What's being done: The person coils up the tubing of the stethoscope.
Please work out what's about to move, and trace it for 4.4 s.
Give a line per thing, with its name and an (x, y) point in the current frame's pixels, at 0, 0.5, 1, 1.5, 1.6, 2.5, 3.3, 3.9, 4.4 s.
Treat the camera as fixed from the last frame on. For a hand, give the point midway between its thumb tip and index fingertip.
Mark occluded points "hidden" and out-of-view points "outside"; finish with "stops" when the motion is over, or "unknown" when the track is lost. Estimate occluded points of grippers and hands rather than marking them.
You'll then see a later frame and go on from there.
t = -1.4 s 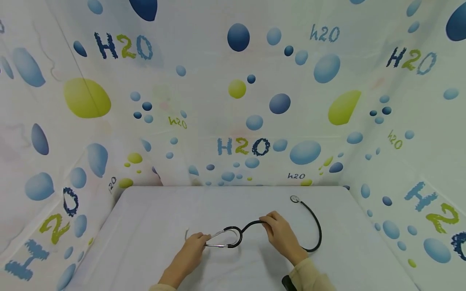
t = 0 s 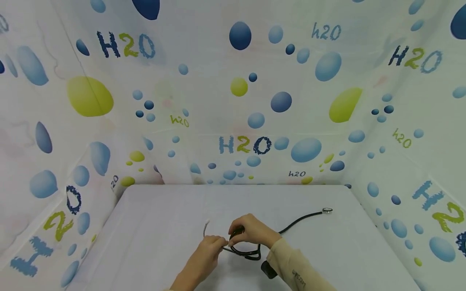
black and silver stethoscope: (244, 248) (246, 246) (246, 243) (237, 234) (237, 235) (228, 222) (228, 224) (239, 237) (246, 241)
left hand: (220, 247) (222, 245) (223, 244) (215, 238) (215, 238) (202, 227) (204, 229) (220, 238) (226, 242)
right hand: (223, 241) (227, 237) (227, 231) (242, 226) (243, 227) (246, 238) (237, 244) (230, 230) (231, 234)

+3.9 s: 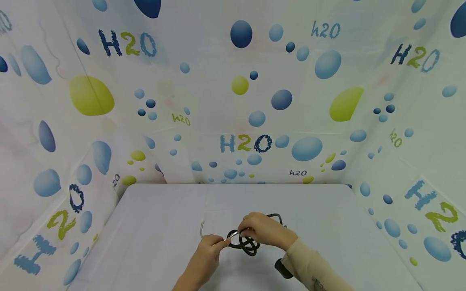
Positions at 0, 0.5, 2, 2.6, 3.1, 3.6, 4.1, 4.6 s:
black and silver stethoscope: (243, 242) (251, 246) (245, 230) (236, 219) (228, 216) (237, 227) (255, 245) (251, 233)
left hand: (223, 243) (230, 248) (222, 238) (213, 226) (207, 226) (217, 235) (231, 248) (228, 239)
right hand: (234, 235) (235, 239) (235, 229) (231, 242) (240, 254) (241, 232) (241, 226) (240, 231)

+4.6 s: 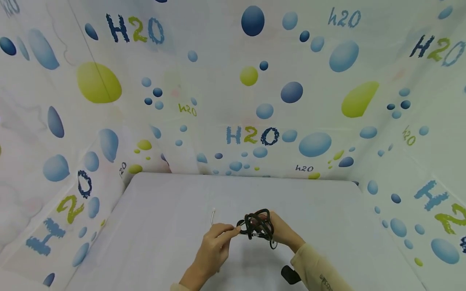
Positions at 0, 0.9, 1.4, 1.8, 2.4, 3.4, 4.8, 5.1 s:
black and silver stethoscope: (255, 226) (241, 215) (241, 218) (242, 218) (244, 225) (244, 222) (245, 220) (243, 217)
left hand: (231, 231) (218, 222) (219, 225) (221, 225) (223, 230) (222, 230) (223, 218) (221, 219)
right hand: (244, 224) (244, 241) (243, 227) (245, 218) (245, 217) (247, 212) stops

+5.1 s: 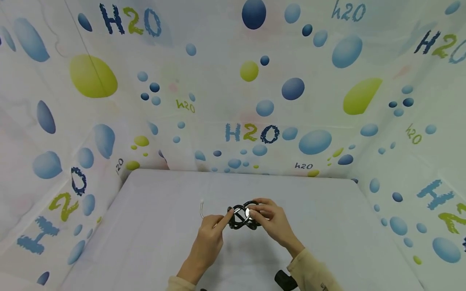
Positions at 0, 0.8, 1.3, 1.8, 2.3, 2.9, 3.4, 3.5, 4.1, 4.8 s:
left hand: (220, 218) (224, 217) (227, 223) (225, 221) (223, 223) (227, 225) stops

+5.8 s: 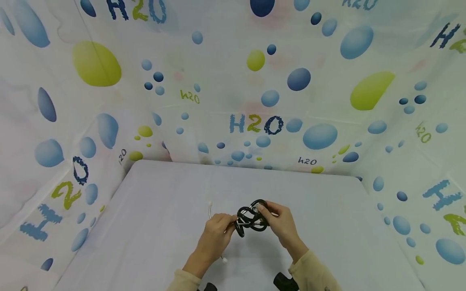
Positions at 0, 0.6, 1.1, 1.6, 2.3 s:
black and silver stethoscope: (248, 217) (247, 228) (248, 231) (249, 228) hidden
right hand: (252, 206) (252, 220) (249, 226) (252, 215) unknown

